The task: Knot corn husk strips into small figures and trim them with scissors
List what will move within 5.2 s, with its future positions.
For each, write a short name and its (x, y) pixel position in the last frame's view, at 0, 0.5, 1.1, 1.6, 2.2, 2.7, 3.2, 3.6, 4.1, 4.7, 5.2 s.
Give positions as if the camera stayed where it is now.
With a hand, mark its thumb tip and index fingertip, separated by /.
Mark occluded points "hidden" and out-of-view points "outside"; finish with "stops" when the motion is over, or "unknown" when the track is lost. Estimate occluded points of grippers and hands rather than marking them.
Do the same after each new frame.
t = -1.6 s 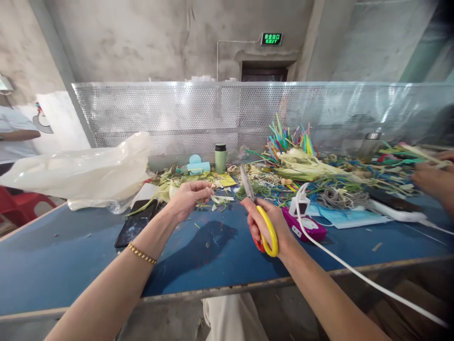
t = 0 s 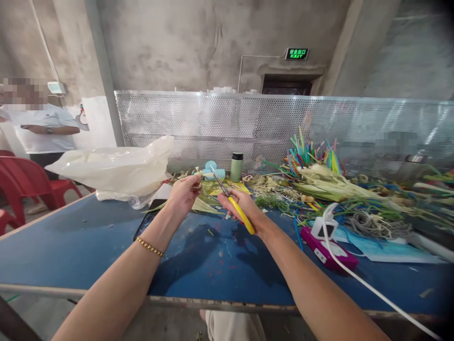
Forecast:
small knotted corn husk figure: (201, 175) (201, 178) (199, 185) (201, 182) (203, 179) (201, 174) (209, 177) (212, 179) (213, 182) stops
left hand: (205, 176)/(199, 177) (207, 179)/(203, 179) (203, 180)/(200, 177) (204, 180)/(201, 177) (202, 179)/(201, 177) (206, 177)/(203, 175) (202, 182)/(208, 177) (206, 184)/(211, 181) (211, 187)/(213, 189) stops
right hand: (217, 198)/(222, 198) (214, 199)/(219, 202) (218, 200)/(222, 199) (215, 201)/(221, 204) (214, 199)/(220, 205) (221, 192)/(226, 201) stops

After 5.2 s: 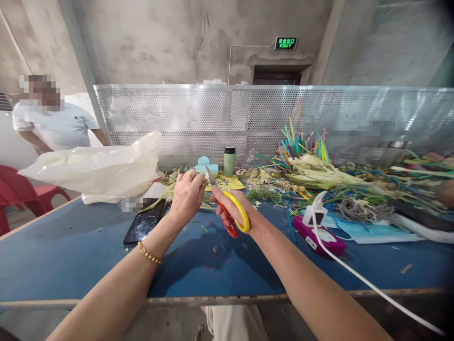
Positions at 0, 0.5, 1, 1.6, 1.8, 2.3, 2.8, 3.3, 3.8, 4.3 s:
scissors with yellow and red handles: (223, 197) (224, 197) (233, 188) (239, 184) (234, 188) (234, 186) (232, 188) (232, 188) (235, 185) (232, 193)
small knotted corn husk figure: (206, 176) (206, 175) (206, 175) (206, 186) (212, 192) (217, 188) (214, 185) (214, 185) (218, 185) (204, 179)
left hand: (202, 183)/(206, 184) (203, 181)/(206, 182) (204, 181)/(208, 179) (216, 189)/(211, 180) (222, 198)/(218, 180) (219, 189)/(220, 186) (213, 185)/(211, 192) (212, 183)/(210, 188) (219, 189)/(218, 191) (205, 181)/(201, 187)
right hand: (210, 186)/(213, 201) (210, 185)/(214, 200) (222, 178)/(224, 189) (226, 185)/(230, 175) (218, 191)/(223, 180) (218, 187)/(225, 178) (218, 190)/(222, 178) (217, 189)/(221, 178) (220, 187)/(226, 175) (219, 193)/(221, 196)

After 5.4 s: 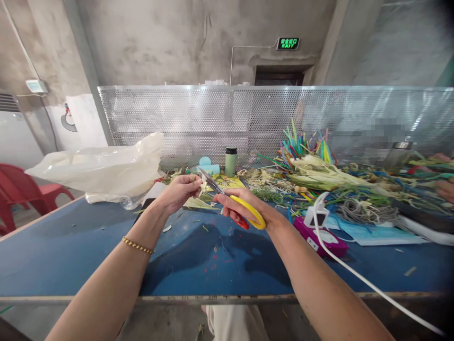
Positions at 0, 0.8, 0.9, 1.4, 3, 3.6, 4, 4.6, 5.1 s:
scissors with yellow and red handles: (229, 198) (229, 198) (228, 198) (254, 197) (267, 211) stops
small knotted corn husk figure: (204, 181) (202, 180) (201, 179) (198, 180) hidden (218, 194) (218, 188) stops
right hand: (215, 196)/(216, 206) (215, 197)/(220, 206) (215, 195)/(221, 205) (251, 201)/(253, 198) (228, 191)/(238, 196) (228, 180)/(225, 189) (217, 190)/(221, 197) (223, 191)/(223, 200) (220, 192)/(219, 194)

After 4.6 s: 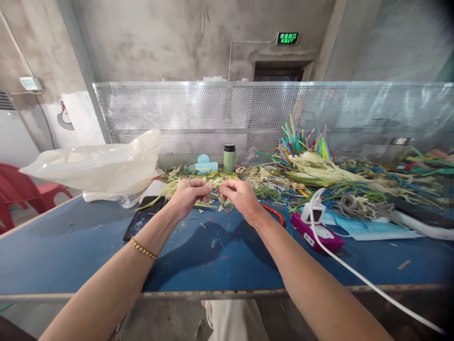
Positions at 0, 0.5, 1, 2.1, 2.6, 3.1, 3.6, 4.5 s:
right hand: (219, 188)/(220, 197) (217, 189)/(216, 191) (218, 190)/(219, 194) (211, 194)/(212, 201) (220, 188)/(220, 192) (219, 188)/(220, 192) (217, 191)/(222, 196) (219, 194)/(221, 197)

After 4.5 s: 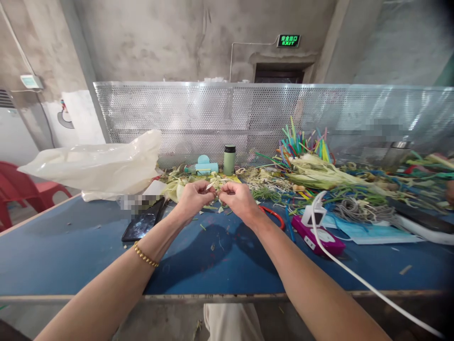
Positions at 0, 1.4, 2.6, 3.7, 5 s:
left hand: (217, 196)/(214, 196) (218, 194)/(211, 196) (220, 192)/(214, 197) (217, 196)/(206, 200) (218, 196)/(208, 203)

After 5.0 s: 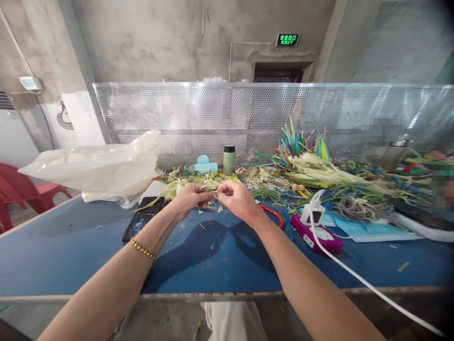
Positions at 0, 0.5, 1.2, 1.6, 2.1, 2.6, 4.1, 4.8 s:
left hand: (217, 195)/(207, 202) (215, 190)/(204, 193) (217, 193)/(210, 197) (216, 192)/(207, 199) (217, 194)/(207, 201) (214, 195)/(207, 202) (217, 195)/(207, 202) (213, 188)/(206, 193)

